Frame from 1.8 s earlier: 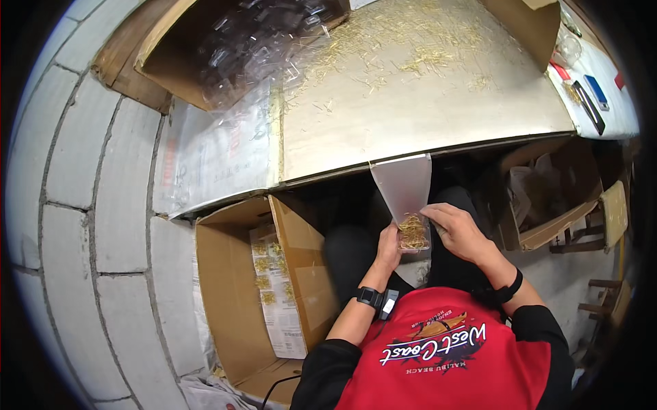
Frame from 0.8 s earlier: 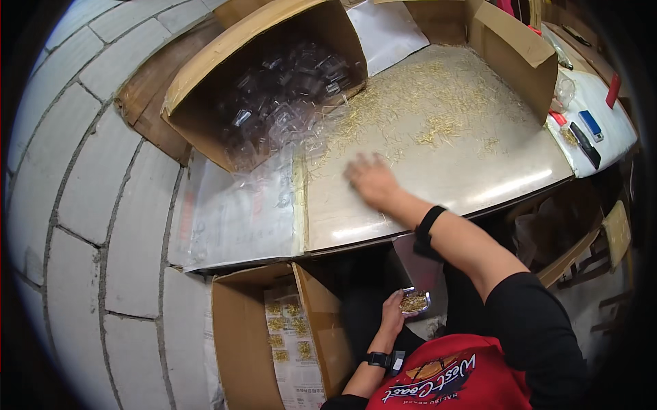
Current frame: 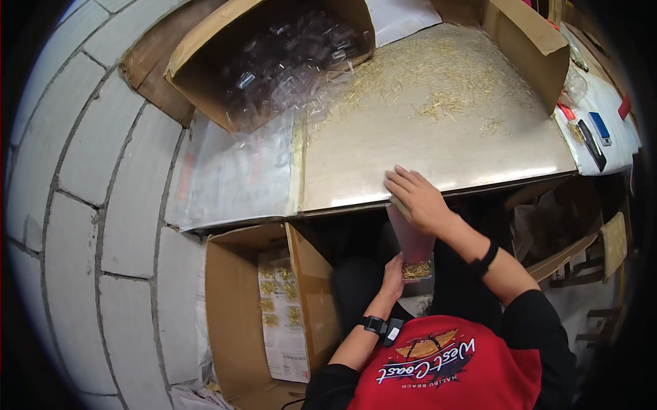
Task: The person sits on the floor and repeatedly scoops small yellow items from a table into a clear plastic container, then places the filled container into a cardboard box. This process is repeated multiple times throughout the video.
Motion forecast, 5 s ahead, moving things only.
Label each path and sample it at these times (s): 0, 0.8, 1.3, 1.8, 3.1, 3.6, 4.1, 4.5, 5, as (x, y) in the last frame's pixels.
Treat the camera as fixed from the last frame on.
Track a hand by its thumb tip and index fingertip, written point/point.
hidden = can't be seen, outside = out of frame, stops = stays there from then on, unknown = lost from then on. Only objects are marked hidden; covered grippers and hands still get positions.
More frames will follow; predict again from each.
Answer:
clear plastic container: (417, 271) (399, 274) (409, 267) (403, 264) (394, 259) (354, 246) (303, 267) (287, 272) (272, 312)
left hand: (402, 252)/(413, 251) (384, 248)/(401, 252) (392, 249)/(406, 249) (385, 246)/(398, 245) (381, 235)/(396, 235) (324, 242)/(344, 225) (282, 268)/(293, 253) (257, 269)/(277, 257) (262, 320)/(266, 315)
right hand: (394, 203)/(387, 181) (405, 285)/(399, 257) (423, 269)/(424, 239) (418, 280)/(413, 245) (407, 284)/(397, 257) (431, 254)/(425, 239) (347, 295)/(322, 284) (331, 293)/(305, 281) (409, 249)/(397, 241)

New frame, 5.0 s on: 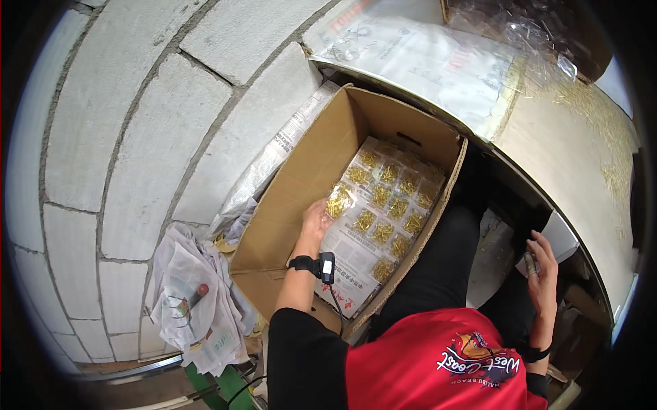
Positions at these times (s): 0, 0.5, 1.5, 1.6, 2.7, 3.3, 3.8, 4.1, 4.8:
clear plastic container: (340, 201) (358, 253) hidden hidden hidden hidden hidden hidden hidden
clear plastic container: hidden hidden (423, 38) (419, 33) (503, 88) (515, 288) (465, 324) (494, 278) (499, 276)
left hand: (324, 202)/(330, 200) (347, 250)/(349, 247) (440, 54)/(431, 53) (432, 43)/(423, 44) (484, 81)/(482, 77) (506, 278)/(515, 283) (468, 312)/(472, 313) (499, 246)/(497, 260) (502, 247)/(507, 262)
right hand: (531, 259)/(529, 243) (514, 265)/(512, 252) (595, 177)/(603, 166) (592, 175)/(599, 161) (600, 198)/(603, 184) (568, 168)/(569, 157) (576, 179)/(577, 164) (559, 191)/(563, 173) (511, 290)/(514, 272)

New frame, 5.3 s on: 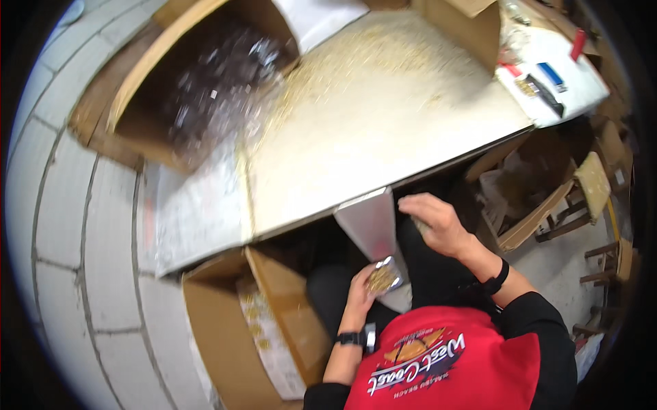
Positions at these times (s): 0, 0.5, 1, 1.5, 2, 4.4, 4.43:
clear plastic container: (384, 277) (379, 274) (391, 267) (385, 279) (359, 268) (325, 249) (321, 247)
left hand: (370, 268)/(382, 264) (368, 267)/(374, 261) (371, 247)/(384, 246) (368, 260)/(386, 262) (345, 250)/(356, 245) (305, 231)/(324, 227) (301, 230)/(320, 226)
right hand: (417, 215)/(406, 204) (370, 158)/(366, 140) (344, 212)/(334, 193) (413, 252)/(403, 244) (368, 278)/(358, 253) (348, 273)/(321, 253) (344, 272)/(317, 253)

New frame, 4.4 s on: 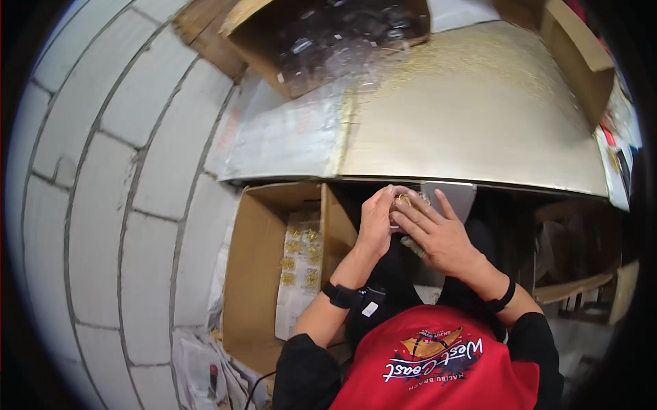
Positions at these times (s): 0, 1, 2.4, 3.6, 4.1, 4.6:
clear plastic container: (403, 209) (321, 300) (309, 299) stops
clear plastic container: hidden hidden (420, 223) (441, 257) (442, 257) (435, 261)
left hand: (391, 186)/(408, 191) (310, 304)/(310, 302) (419, 208)/(424, 201) (427, 231)/(443, 235) (430, 231)/(447, 231) (424, 239)/(439, 243)
right hand: (410, 242)/(398, 213) (438, 230)/(421, 215) (490, 118)/(490, 101) (430, 188)/(436, 166) (469, 236)/(461, 216) (448, 265)/(441, 246)

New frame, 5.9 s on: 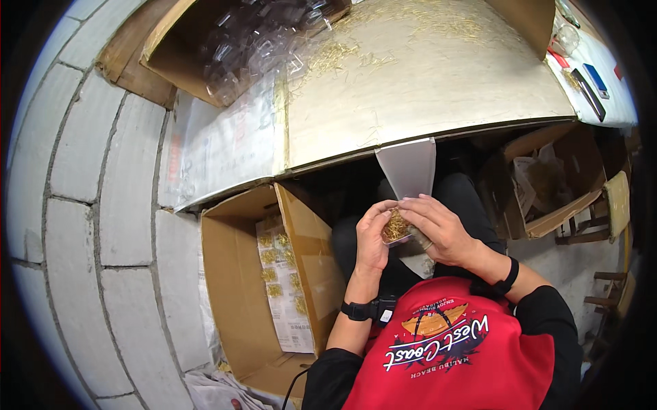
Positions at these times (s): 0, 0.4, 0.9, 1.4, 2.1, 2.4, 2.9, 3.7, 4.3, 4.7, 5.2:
clear plastic container: (396, 227) (385, 219) (377, 222) (380, 228) (409, 221) (412, 223) (407, 235) (401, 228) (406, 233) (403, 232) (398, 216)
left hand: (385, 211)/(396, 204) (371, 205)/(383, 199) (364, 206)/(380, 203) (371, 223)/(377, 220) (403, 213)/(404, 208) (394, 207)/(408, 210) (403, 227)/(408, 226) (384, 218)/(393, 213) (378, 213)/(397, 215) (376, 210)/(396, 212) (377, 204)/(384, 198)
right hand: (417, 235)/(402, 211) (398, 246)/(390, 216) (400, 237)/(382, 215) (360, 119)/(348, 108) (400, 142)/(391, 120) (409, 148)/(402, 128) (407, 119)/(400, 106) (418, 125)/(412, 112) (405, 214)/(396, 204) (409, 214)/(404, 206) (408, 250)/(399, 214)

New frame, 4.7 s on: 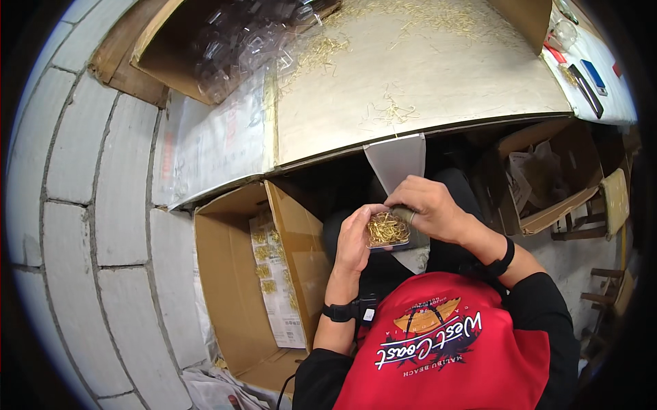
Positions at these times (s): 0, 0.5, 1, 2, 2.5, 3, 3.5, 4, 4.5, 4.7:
clear plastic container: (388, 231) (383, 214) (391, 207) (191, 270) (260, 313) (267, 294) stops
clear plastic container: hidden hidden hidden hidden hidden hidden hidden (274, 87) (319, 163) (336, 208)
left hand: (365, 207)/(386, 209) (366, 201)/(373, 195) (364, 192)/(379, 186) (205, 258)/(211, 252) (281, 312)/(282, 311) (283, 315)/(283, 315) (234, 156)/(236, 158) (280, 95)/(260, 96) (285, 157)/(305, 138) (308, 206)/(331, 193)
right hand: (397, 211)/(392, 204) (397, 248)/(387, 212) (402, 235)/(390, 205) (422, 177)/(406, 152) (403, 199)/(383, 185) (410, 219)/(388, 208) (371, 76)/(370, 73) (378, 88)/(367, 75) (384, 98)/(377, 78) (403, 80)/(397, 66)

